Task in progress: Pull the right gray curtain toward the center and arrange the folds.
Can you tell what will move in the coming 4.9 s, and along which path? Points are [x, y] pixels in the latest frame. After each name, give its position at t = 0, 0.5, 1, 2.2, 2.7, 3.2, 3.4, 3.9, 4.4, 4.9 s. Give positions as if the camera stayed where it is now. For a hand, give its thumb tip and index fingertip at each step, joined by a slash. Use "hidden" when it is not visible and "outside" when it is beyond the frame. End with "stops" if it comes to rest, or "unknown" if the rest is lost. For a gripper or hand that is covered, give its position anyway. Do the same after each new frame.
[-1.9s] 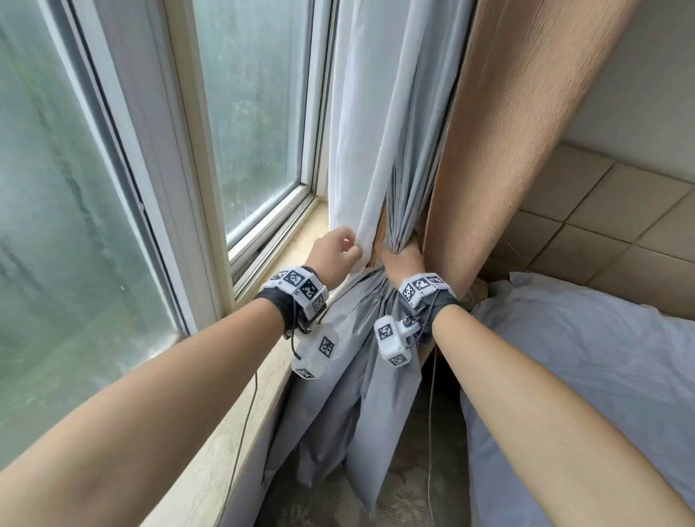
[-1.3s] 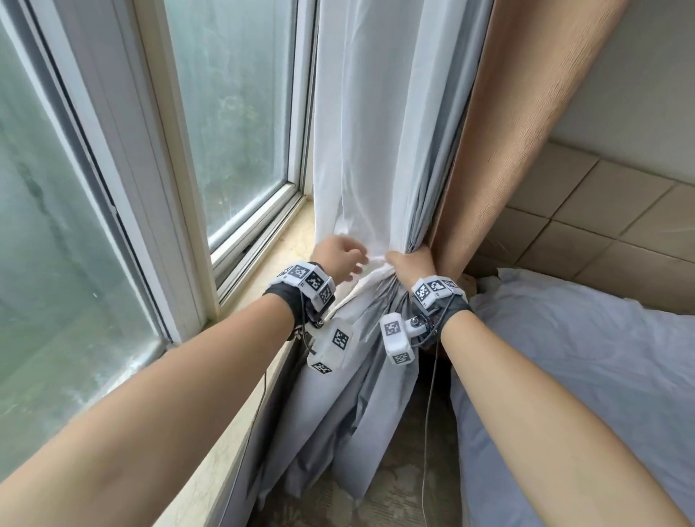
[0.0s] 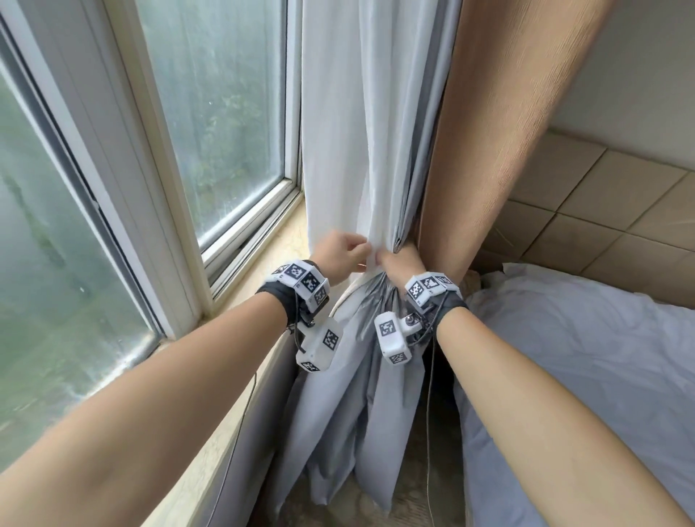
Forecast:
gray curtain: [369, 217] [374, 220] [387, 220] [385, 220] [370, 217] [385, 217] [386, 218] [374, 229] [385, 228] [397, 228]
left hand: [366, 249]/[371, 261] [353, 251]/[363, 247] [355, 243]/[353, 248] [359, 245]/[360, 250] [361, 269]/[373, 268] [361, 247]/[356, 230] [364, 246]/[362, 246] [352, 265]/[359, 265] [350, 260]/[354, 246] [371, 236]/[372, 247]
right hand: [372, 251]/[379, 248] [378, 268]/[383, 265] [387, 269]/[389, 261] [392, 277]/[385, 268] [361, 224]/[382, 250] [385, 278]/[387, 272] [390, 280]/[387, 271] [364, 235]/[379, 253] [373, 262]/[373, 262] [399, 261]/[395, 254]

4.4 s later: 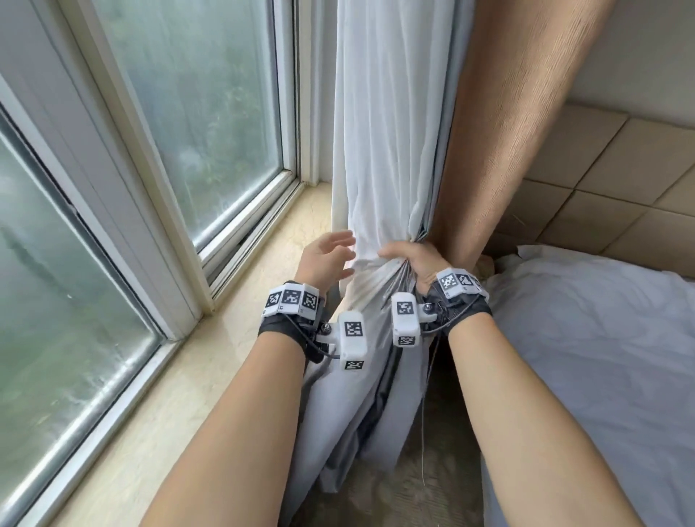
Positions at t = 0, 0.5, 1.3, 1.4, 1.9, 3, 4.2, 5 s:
gray curtain: [382, 217] [396, 217] [386, 212] [386, 211] [392, 207] [370, 205] [365, 204] [374, 205]
left hand: [346, 252]/[351, 237] [369, 227]/[369, 238] [361, 233]/[389, 250] [363, 235]/[377, 245] [371, 238]/[377, 239] [340, 233]/[350, 226] [354, 249]/[370, 250] [344, 227]/[344, 235]
right hand: [370, 254]/[372, 254] [399, 252]/[395, 244] [377, 238]/[381, 241] [385, 246]/[385, 249] [398, 260]/[391, 252] [369, 252]/[376, 252] [351, 229]/[362, 241] [376, 235]/[386, 233]

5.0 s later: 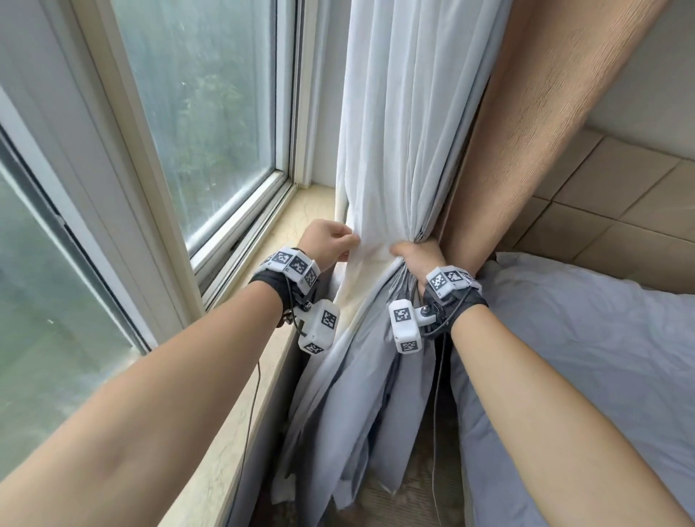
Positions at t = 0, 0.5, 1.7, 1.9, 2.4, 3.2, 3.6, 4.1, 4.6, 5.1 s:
left hand: [356, 239]/[355, 247] [365, 265]/[384, 264] [373, 253]/[373, 266] [383, 262]/[390, 264] [384, 245]/[380, 243] [374, 261]/[383, 265] [360, 243]/[362, 230] [359, 244]/[352, 251] [366, 274]/[389, 267] [383, 243]/[375, 229]
right hand: [389, 248]/[396, 245] [357, 233]/[369, 252] [381, 220]/[391, 241] [371, 234]/[378, 255] [391, 263]/[389, 263] [368, 225]/[380, 249] [380, 258]/[384, 257] [385, 248]/[395, 249] [365, 228]/[378, 252] [384, 260]/[387, 259]

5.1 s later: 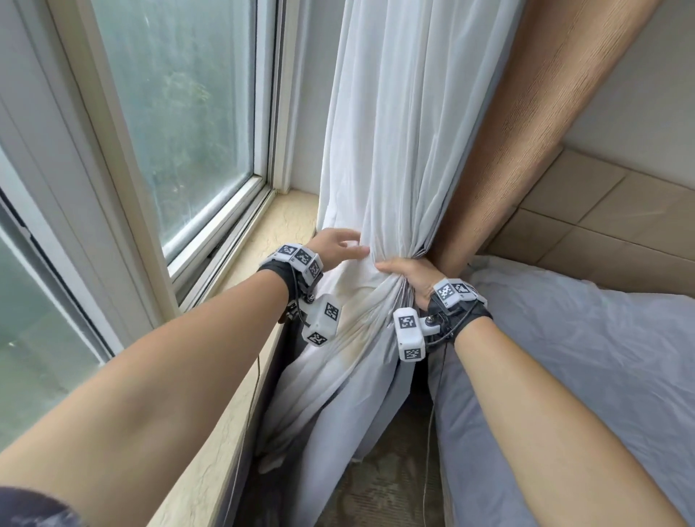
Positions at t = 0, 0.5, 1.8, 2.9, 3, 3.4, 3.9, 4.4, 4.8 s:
left hand: [368, 250]/[358, 236] [357, 259]/[346, 236] [359, 247]/[350, 232] [353, 256]/[364, 256] [358, 243]/[344, 227] [353, 236]/[349, 246] [360, 272]/[381, 263] [369, 244]/[362, 237] [345, 239]/[346, 244]
right hand: [369, 267]/[371, 265] [363, 278]/[361, 278] [369, 265]/[372, 262] [373, 254]/[377, 261] [377, 261]/[379, 263] [384, 259]/[389, 256] [361, 231]/[378, 251] [380, 270]/[377, 268] [383, 256]/[388, 255]

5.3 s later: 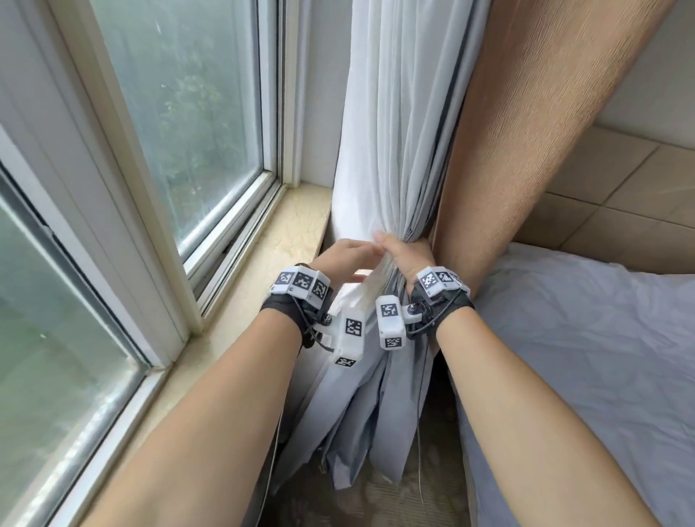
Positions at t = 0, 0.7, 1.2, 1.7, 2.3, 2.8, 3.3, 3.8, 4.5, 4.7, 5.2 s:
gray curtain: [383, 217] [402, 214] [393, 219] [411, 209] [403, 207] [388, 200] [397, 200] [393, 205] [374, 209] [381, 207] [399, 215]
left hand: [376, 255]/[391, 256] [372, 236]/[370, 249] [371, 228]/[387, 248] [386, 231]/[368, 218] [371, 229]/[371, 237] [377, 226]/[395, 247] [372, 228]/[370, 223] [378, 229]/[373, 230] [365, 257]/[375, 262] [361, 258]/[382, 260] [380, 228]/[372, 239]
right hand: [368, 228]/[381, 245] [397, 251]/[401, 247] [382, 227]/[381, 237] [411, 257]/[409, 252] [409, 240]/[413, 235] [378, 218]/[381, 233] [389, 247]/[387, 239] [380, 256]/[372, 250] [365, 218]/[381, 237] [375, 242]/[383, 245] [392, 260]/[391, 254]

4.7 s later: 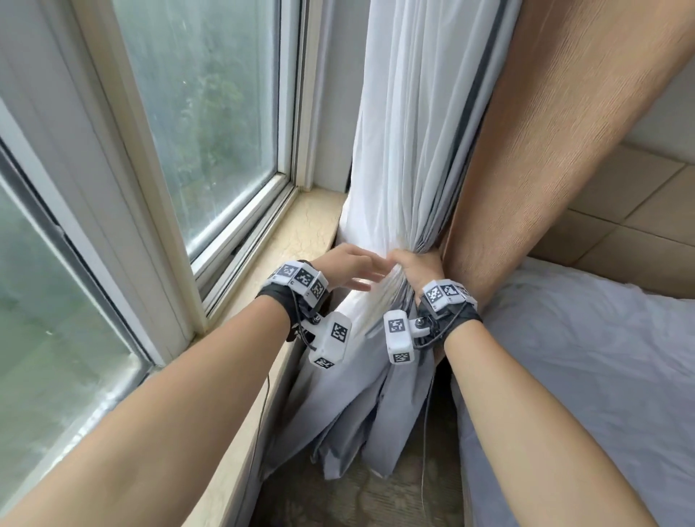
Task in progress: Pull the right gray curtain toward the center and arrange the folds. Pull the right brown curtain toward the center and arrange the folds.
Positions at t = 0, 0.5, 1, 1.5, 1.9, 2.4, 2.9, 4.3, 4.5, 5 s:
gray curtain: [393, 217] [411, 227] [399, 219] [403, 216] [417, 218] [394, 207] [394, 217] [385, 233] [398, 242] [366, 246]
brown curtain: [534, 158] [534, 158] [534, 158] [534, 158] [534, 158] [534, 158] [534, 158] [501, 184] [496, 191] [468, 192]
left hand: [370, 269]/[391, 271] [391, 238]/[382, 250] [379, 240]/[388, 259] [372, 236]/[371, 232] [377, 232]/[368, 249] [384, 265]/[392, 264] [413, 258]/[409, 235] [412, 268]/[388, 247] [425, 280]/[405, 245] [399, 274]/[381, 257]
right hand: [385, 253]/[392, 255] [401, 273]/[400, 266] [388, 231]/[403, 240] [391, 265]/[392, 260] [396, 258]/[401, 255] [361, 229]/[376, 243] [378, 264]/[390, 244] [436, 279]/[431, 271] [424, 286]/[419, 267] [429, 302]/[409, 286]

